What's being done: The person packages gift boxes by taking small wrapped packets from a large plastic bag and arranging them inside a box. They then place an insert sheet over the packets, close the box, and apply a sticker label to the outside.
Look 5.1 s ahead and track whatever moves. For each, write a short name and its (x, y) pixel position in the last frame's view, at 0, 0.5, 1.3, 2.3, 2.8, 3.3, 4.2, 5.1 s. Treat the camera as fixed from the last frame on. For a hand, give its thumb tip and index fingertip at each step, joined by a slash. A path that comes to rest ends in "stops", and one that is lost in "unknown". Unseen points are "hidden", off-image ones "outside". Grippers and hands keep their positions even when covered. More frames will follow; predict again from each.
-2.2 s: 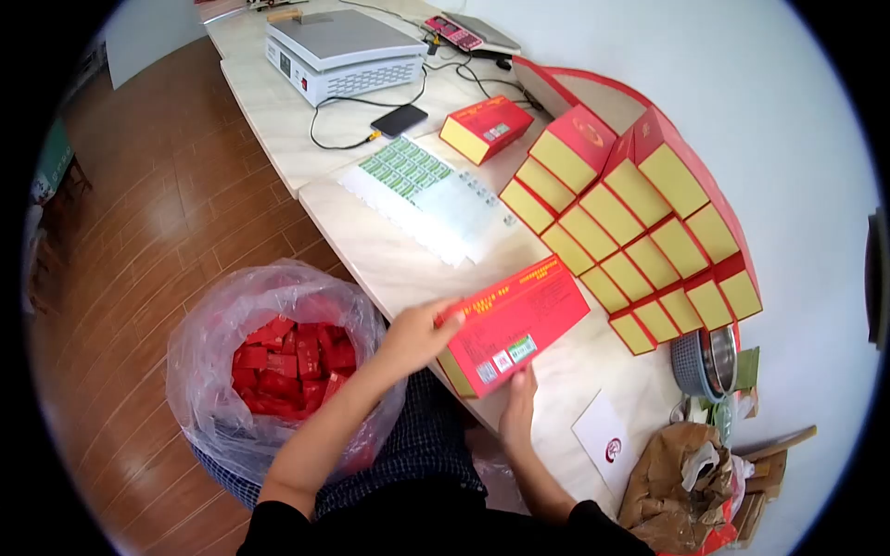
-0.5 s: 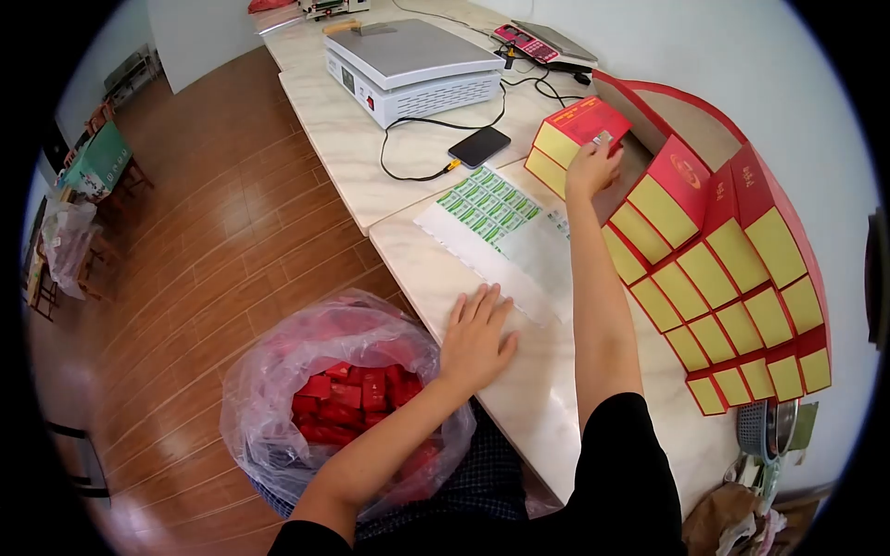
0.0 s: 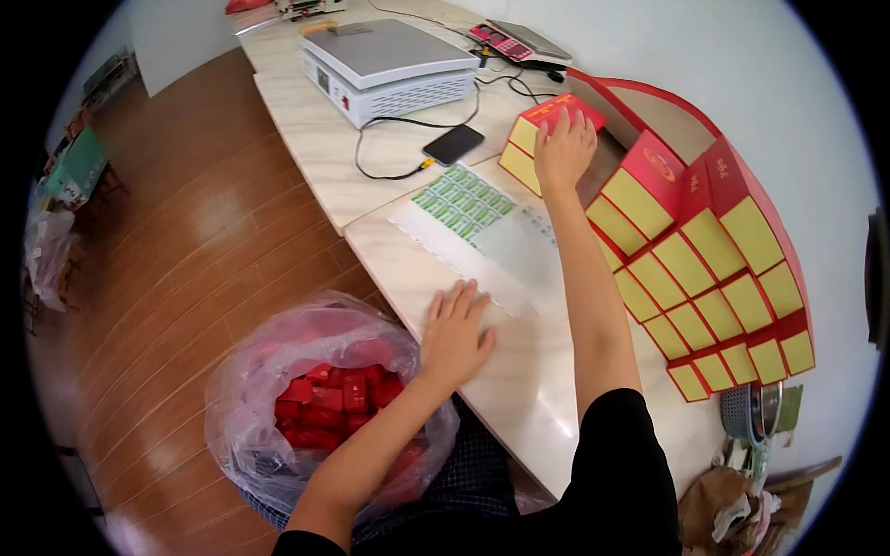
red and gold gift box with hinged lid: (642, 182) (639, 178) (600, 286) (563, 408) (565, 425) (566, 384) (558, 385) (558, 385)
left hand: (491, 329)/(487, 296) (487, 330)/(482, 297) (479, 341)/(460, 298) (503, 383)/(502, 351) (497, 384)/(503, 356) (535, 322)/(524, 326) (339, 447)/(345, 441) (299, 472)/(291, 465)
right hand: (547, 125)/(568, 110) (629, 136)/(668, 159) (576, 315)/(628, 253) (630, 440)/(633, 431) (717, 422)/(700, 390) (644, 395)/(670, 372) (373, 451)/(367, 437) (323, 432)/(327, 413)

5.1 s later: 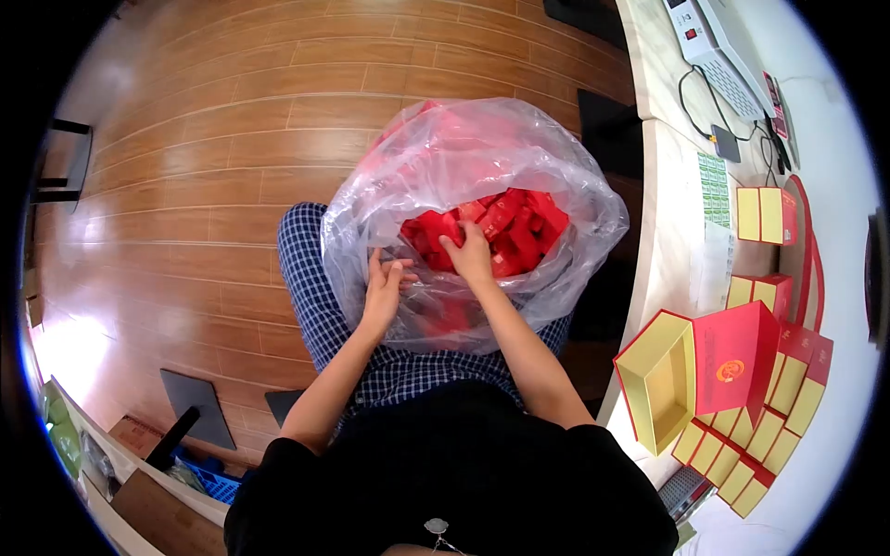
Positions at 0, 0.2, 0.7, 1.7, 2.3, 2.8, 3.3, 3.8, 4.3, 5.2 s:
bunch of red wrapped packets: (442, 231) (464, 235) (462, 267) (501, 259) (418, 277) (415, 273) (458, 273) (476, 280) (477, 287) (485, 288)
left hand: (395, 261)/(380, 245) (436, 263)/(406, 234) (443, 235)/(445, 227) (490, 297)/(478, 246) (432, 274)/(414, 248) (432, 272)/(413, 245) (462, 271)/(447, 239) (480, 272)/(471, 243) (505, 291)/(467, 237) (490, 295)/(469, 251)
right hand: (442, 237)/(459, 222) (476, 254)/(491, 235) (488, 280)/(490, 266) (528, 278)/(507, 277) (462, 273)/(468, 266) (459, 266)/(475, 251) (478, 294)/(493, 272) (538, 272)/(495, 269) (516, 288)/(498, 271) (519, 285)/(505, 284)

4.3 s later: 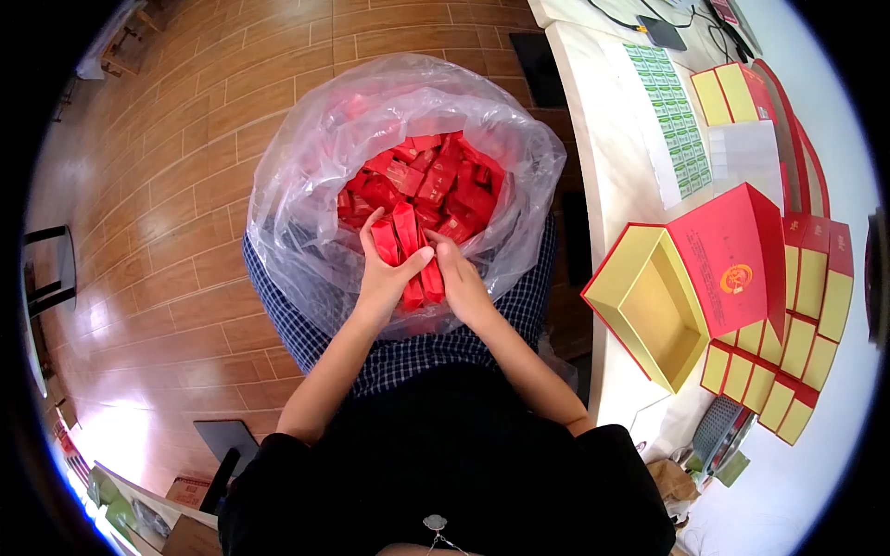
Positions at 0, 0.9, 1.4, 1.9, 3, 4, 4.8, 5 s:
bunch of red wrapped packets: (409, 253) (421, 252) (417, 263) (459, 341) (654, 314) (649, 298) stops
left hand: (431, 249)/(385, 207) (422, 257)/(395, 220) (434, 267)/(399, 219) (468, 336)/(457, 281) (685, 285)/(688, 261) (507, 297)/(524, 281) (332, 439)/(340, 439) (331, 436)/(338, 435)
right hand: (442, 243)/(431, 232) (451, 239)/(442, 242) (438, 262)/(446, 230) (472, 316)/(465, 287) (686, 285)/(687, 284) (729, 310)/(735, 296) (455, 218)/(458, 208) (448, 221)/(451, 202)

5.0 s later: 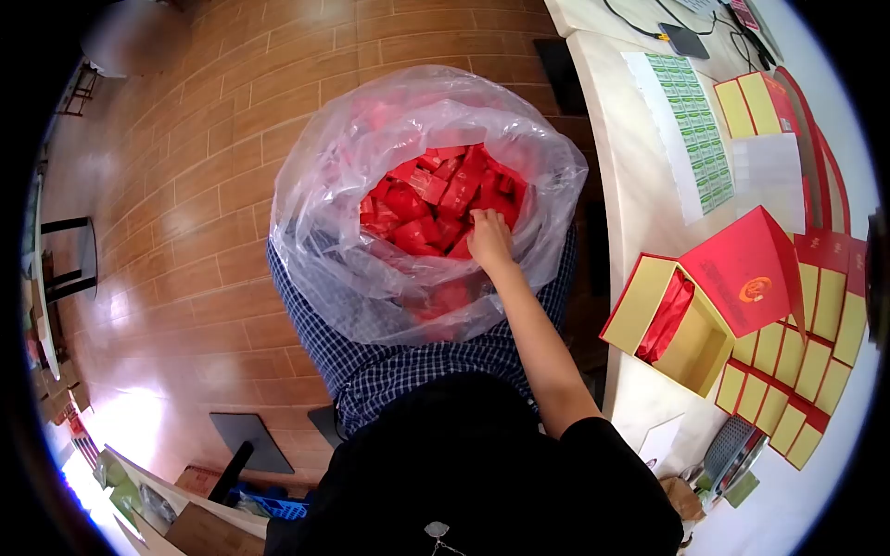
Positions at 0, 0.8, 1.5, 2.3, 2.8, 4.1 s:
bunch of red wrapped packets: hidden (463, 225) (370, 277) (377, 275) (412, 274) (403, 311)
left hand: (345, 436)/(352, 436) (293, 333)/(295, 320) (369, 257)/(380, 256) (380, 256)/(386, 252) (396, 247)/(409, 235) (417, 302)/(392, 269)
right hand: (470, 230)/(473, 211) (472, 241)/(477, 224) (419, 228)/(424, 203) (477, 209)/(466, 206) (419, 256)/(417, 247) (445, 238)/(449, 229)

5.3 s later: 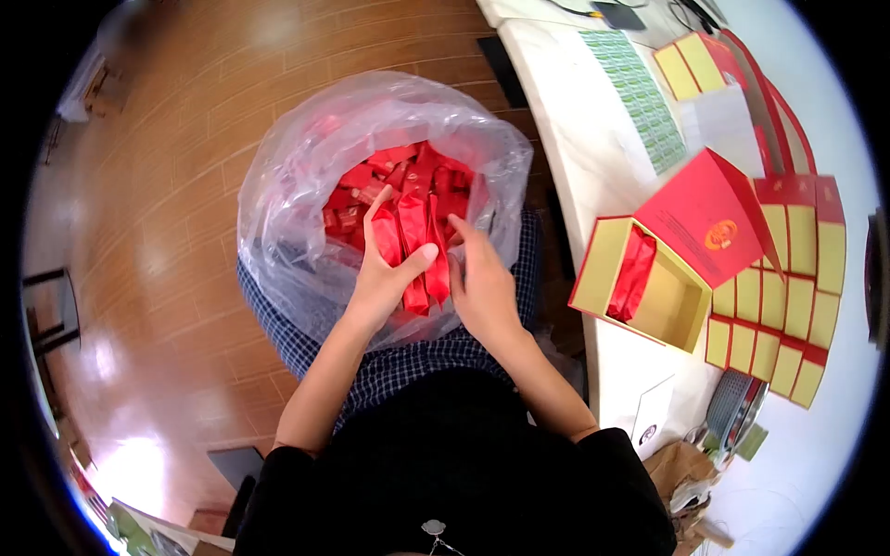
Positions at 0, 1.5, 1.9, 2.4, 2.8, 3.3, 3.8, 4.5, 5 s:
bunch of red wrapped packets: (414, 250) (675, 303) (657, 307) (652, 295) (650, 285) stops
bunch of red wrapped packets: hidden hidden hidden hidden hidden hidden (461, 170) (377, 249) (337, 253)
left hand: (432, 243)/(390, 193) (686, 270)/(686, 255) (665, 268)/(681, 249) (633, 295)/(633, 233) (638, 315)/(621, 235) (400, 260)/(408, 250) (359, 275)/(368, 268) (373, 250)/(352, 232) (321, 233)/(345, 227)
right hand: (451, 255)/(459, 218) (684, 284)/(699, 259) (666, 280)/(687, 264) (673, 275)/(670, 273) (654, 270)/(660, 267) (462, 207)/(461, 200) (455, 176)/(458, 147) (371, 278)/(380, 229) (405, 294)/(397, 244)

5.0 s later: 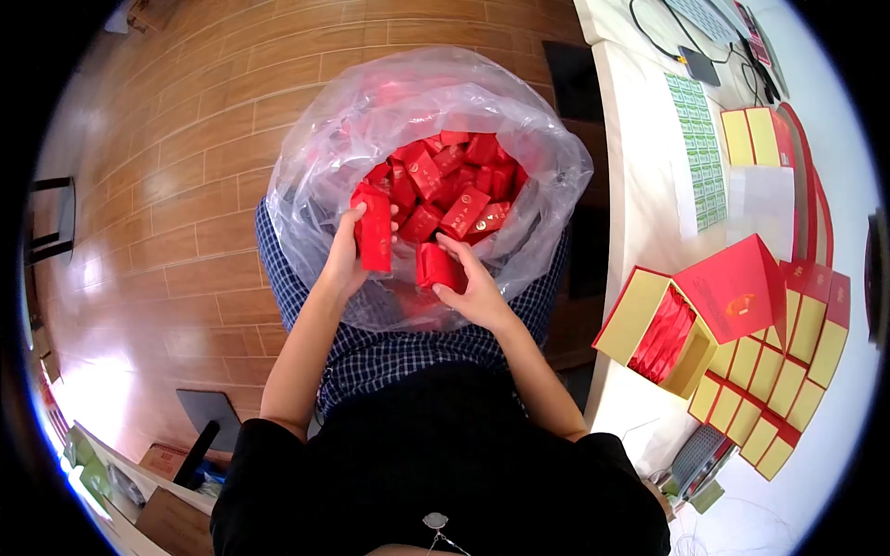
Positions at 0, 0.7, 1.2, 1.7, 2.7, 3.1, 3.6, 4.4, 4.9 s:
bunch of red wrapped packets: (373, 228) (386, 260) (386, 261) (406, 251) (392, 260) (387, 252) (409, 238) (727, 401) (691, 371)
left hand: (362, 204)/(387, 202) (381, 230)/(407, 238) (392, 239)/(399, 238) (414, 244)/(395, 218) (409, 254)/(379, 227) (401, 244)/(374, 224) (417, 228)/(399, 206) (729, 418)/(758, 357) (712, 360)/(708, 326)
right hand: (436, 287)/(440, 235) (456, 234)/(447, 203) (465, 228)/(456, 213) (424, 244)/(420, 238) (404, 218)/(401, 215) (417, 191)/(440, 161) (425, 255)/(427, 218) (755, 402)/(761, 372) (721, 356)/(711, 336)

